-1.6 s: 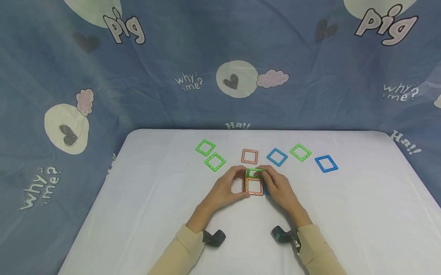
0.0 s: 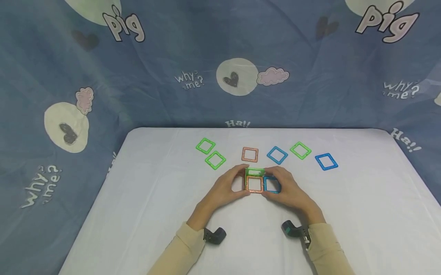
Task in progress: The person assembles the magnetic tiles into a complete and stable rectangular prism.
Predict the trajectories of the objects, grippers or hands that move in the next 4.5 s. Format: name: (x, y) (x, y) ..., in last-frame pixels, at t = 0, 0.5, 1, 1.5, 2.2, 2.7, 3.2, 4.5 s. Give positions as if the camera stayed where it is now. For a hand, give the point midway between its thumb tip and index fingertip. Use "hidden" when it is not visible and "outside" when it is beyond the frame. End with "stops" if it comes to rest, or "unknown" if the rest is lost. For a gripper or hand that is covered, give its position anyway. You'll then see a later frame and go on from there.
right hand: (256, 182) (256, 180) (262, 173) (282, 169) (301, 162) (314, 161) stops

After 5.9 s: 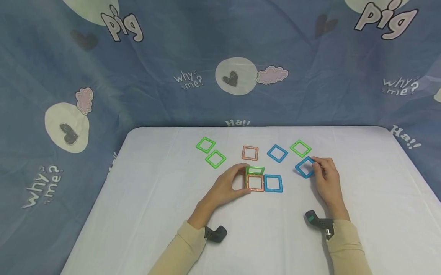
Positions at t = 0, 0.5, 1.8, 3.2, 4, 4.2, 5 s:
blue square magnetic tile: (307, 167) (299, 167) (285, 171) (281, 170) (278, 171) stops
right hand: (305, 160) (299, 161) (283, 173) (279, 173) (277, 173) stops

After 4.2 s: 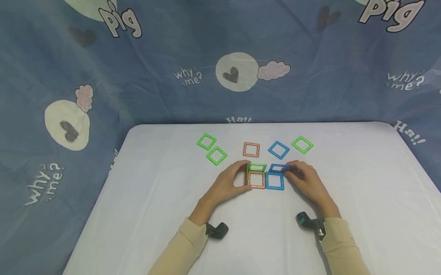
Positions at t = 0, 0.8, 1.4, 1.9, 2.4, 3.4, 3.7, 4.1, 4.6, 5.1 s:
right hand: (277, 170) (277, 169) (276, 169) (274, 170) (274, 169) (274, 168) (274, 168) (285, 163) (294, 161) (299, 159)

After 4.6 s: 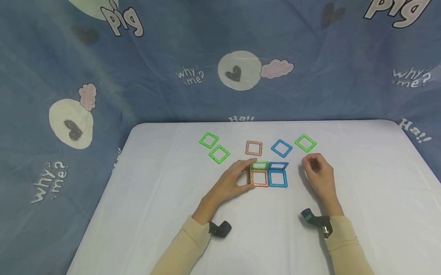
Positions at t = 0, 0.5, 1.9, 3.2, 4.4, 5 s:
green square magnetic tile: (306, 143) (306, 143) (304, 152) (304, 155) (304, 160) (303, 167)

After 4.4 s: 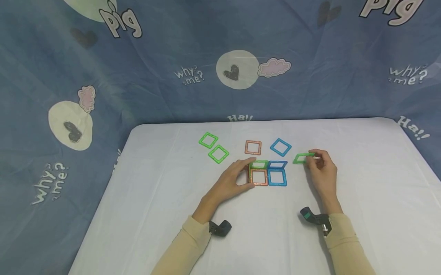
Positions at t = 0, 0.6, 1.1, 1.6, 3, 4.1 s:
green square magnetic tile: (303, 158) (302, 166) (297, 169) (295, 170) (294, 174) (292, 173)
right hand: (302, 154) (294, 156) (287, 161) (284, 162) (282, 166) (279, 167)

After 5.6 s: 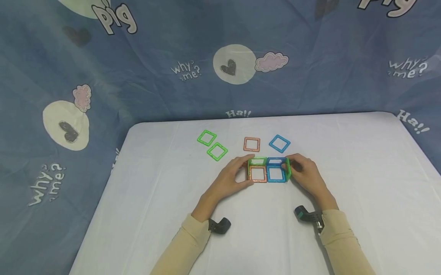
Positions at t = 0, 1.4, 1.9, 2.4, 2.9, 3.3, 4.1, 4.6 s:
left hand: (247, 169) (246, 170) (243, 157) (253, 143) (264, 140) stops

